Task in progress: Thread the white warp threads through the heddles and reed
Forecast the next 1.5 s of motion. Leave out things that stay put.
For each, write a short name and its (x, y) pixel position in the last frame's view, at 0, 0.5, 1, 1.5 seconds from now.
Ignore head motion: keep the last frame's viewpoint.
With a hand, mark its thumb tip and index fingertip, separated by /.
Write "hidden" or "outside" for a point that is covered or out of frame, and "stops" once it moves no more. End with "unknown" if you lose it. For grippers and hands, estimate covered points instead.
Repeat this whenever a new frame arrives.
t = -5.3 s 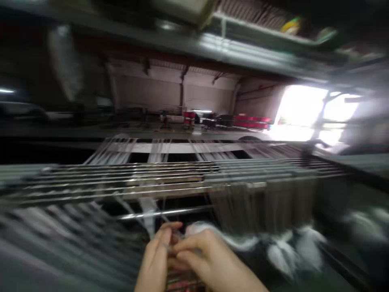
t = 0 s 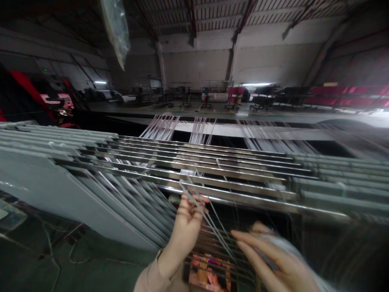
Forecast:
white warp thread bundle: (283, 247) (282, 245) (278, 247) (275, 249)
left hand: (202, 203)/(205, 198) (201, 229)/(205, 222) (185, 249)/(185, 234) (218, 257)/(229, 251)

